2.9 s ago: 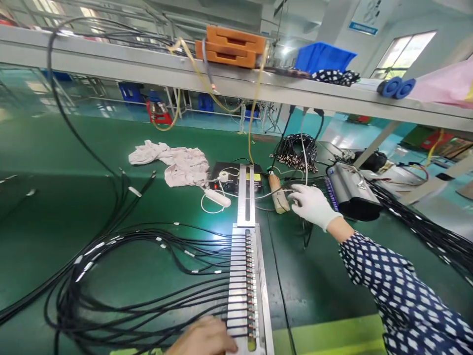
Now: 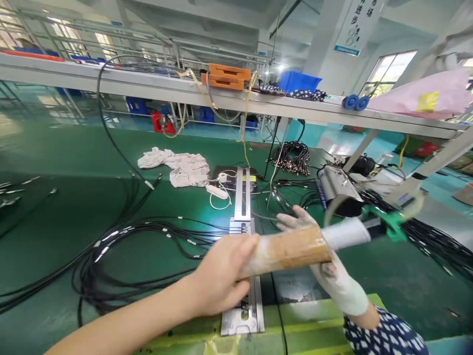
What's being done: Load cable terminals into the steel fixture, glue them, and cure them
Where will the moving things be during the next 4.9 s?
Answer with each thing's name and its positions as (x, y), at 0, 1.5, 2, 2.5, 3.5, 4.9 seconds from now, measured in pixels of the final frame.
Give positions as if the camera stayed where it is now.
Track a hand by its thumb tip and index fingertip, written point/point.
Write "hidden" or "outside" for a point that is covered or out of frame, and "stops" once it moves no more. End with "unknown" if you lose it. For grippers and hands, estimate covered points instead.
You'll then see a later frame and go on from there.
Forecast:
tape-wrapped brown sleeve: (285, 250) (255, 191) stops
glue syringe with green cap and air hose: (355, 231) (347, 194) (280, 228) stops
left hand: (246, 280)/(257, 239) (234, 219)/(235, 217) (232, 222)/(231, 221) stops
right hand: (320, 273)/(290, 219) (326, 195)/(327, 197) (254, 226)/(257, 221) (251, 229)/(253, 223) stops

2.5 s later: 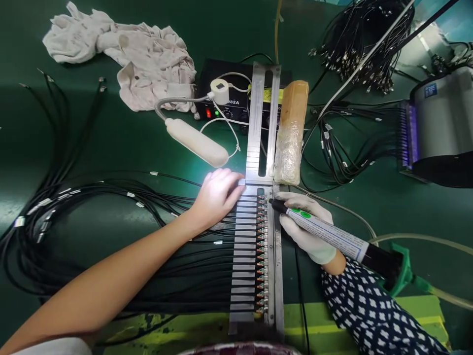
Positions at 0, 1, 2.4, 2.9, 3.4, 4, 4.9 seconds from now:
glue syringe with green cap and air hose: (338, 239) (341, 239) (344, 242) (347, 245) (345, 242) (348, 254) (349, 254)
right hand: (280, 213)/(285, 207) (280, 213)/(286, 207) (279, 217)/(286, 212) (281, 218)/(287, 214) (279, 217)/(286, 210) (279, 225)/(286, 219) (280, 225)/(287, 220)

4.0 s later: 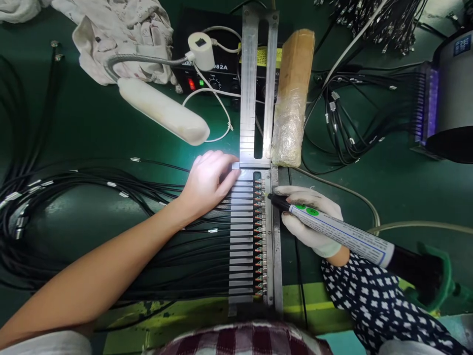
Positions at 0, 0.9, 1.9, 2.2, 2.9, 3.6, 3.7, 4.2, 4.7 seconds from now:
glue syringe with green cap and air hose: (355, 241) (356, 240) (359, 251) (359, 252) (360, 251) (374, 270) (366, 268) (358, 259) (360, 260)
right hand: (278, 211)/(286, 204) (279, 211)/(286, 205) (278, 220)/(286, 211) (279, 220)/(285, 212) (279, 219)/(286, 212) (285, 229)/(293, 219) (282, 229)/(289, 221) (277, 226)/(285, 220) (277, 229)/(284, 221)

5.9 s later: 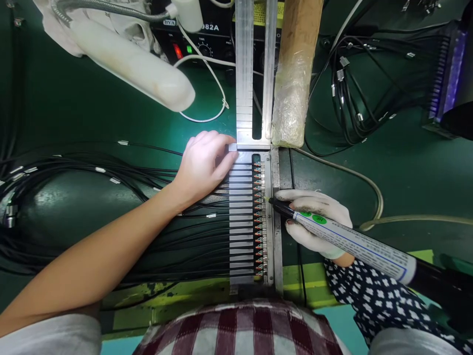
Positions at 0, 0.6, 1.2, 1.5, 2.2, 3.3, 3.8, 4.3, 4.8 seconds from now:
glue syringe with green cap and air hose: (371, 253) (371, 253) (369, 271) (368, 266) (370, 268) (369, 278) (372, 280) stops
right hand: (280, 219)/(288, 210) (280, 218)/(287, 209) (281, 233)/(288, 221) (279, 229)/(287, 218) (281, 229)/(288, 220) (280, 235)/(286, 226) (283, 240)/(288, 230) (282, 238)/(287, 229) (284, 241)/(291, 229)

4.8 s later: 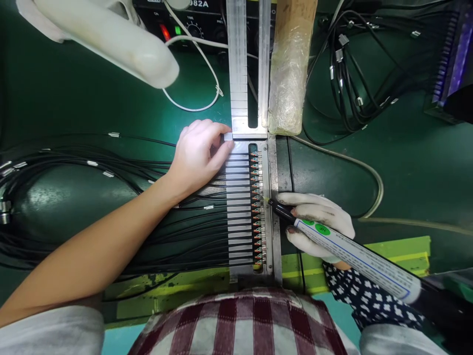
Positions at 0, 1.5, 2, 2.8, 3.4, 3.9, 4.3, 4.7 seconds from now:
glue syringe with green cap and air hose: (372, 265) (370, 274) (370, 271) (373, 288) (371, 285) (370, 284) (371, 285) (367, 299)
right hand: (282, 229)/(289, 217) (282, 236)/(287, 227) (281, 235)/(286, 223) (283, 244)/(288, 234) (282, 244)/(286, 234) (281, 242)/(286, 232) (283, 243)/(288, 233) (281, 253)/(286, 245)

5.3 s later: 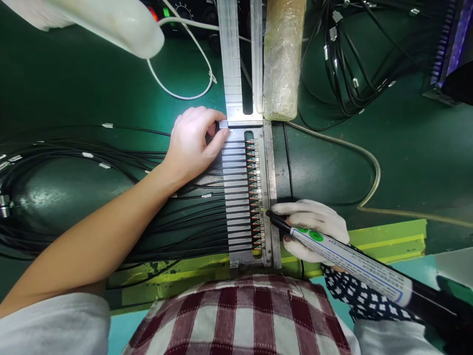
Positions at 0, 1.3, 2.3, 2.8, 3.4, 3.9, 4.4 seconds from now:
glue syringe with green cap and air hose: (366, 272) (363, 274) (366, 286) (365, 284) (376, 298) (366, 294) (369, 297)
right hand: (280, 236)/(285, 227) (280, 234)/(285, 223) (280, 245)/(283, 237) (279, 244)/(283, 233) (283, 250)/(289, 240) (280, 251)/(285, 241) (281, 254)/(285, 245)

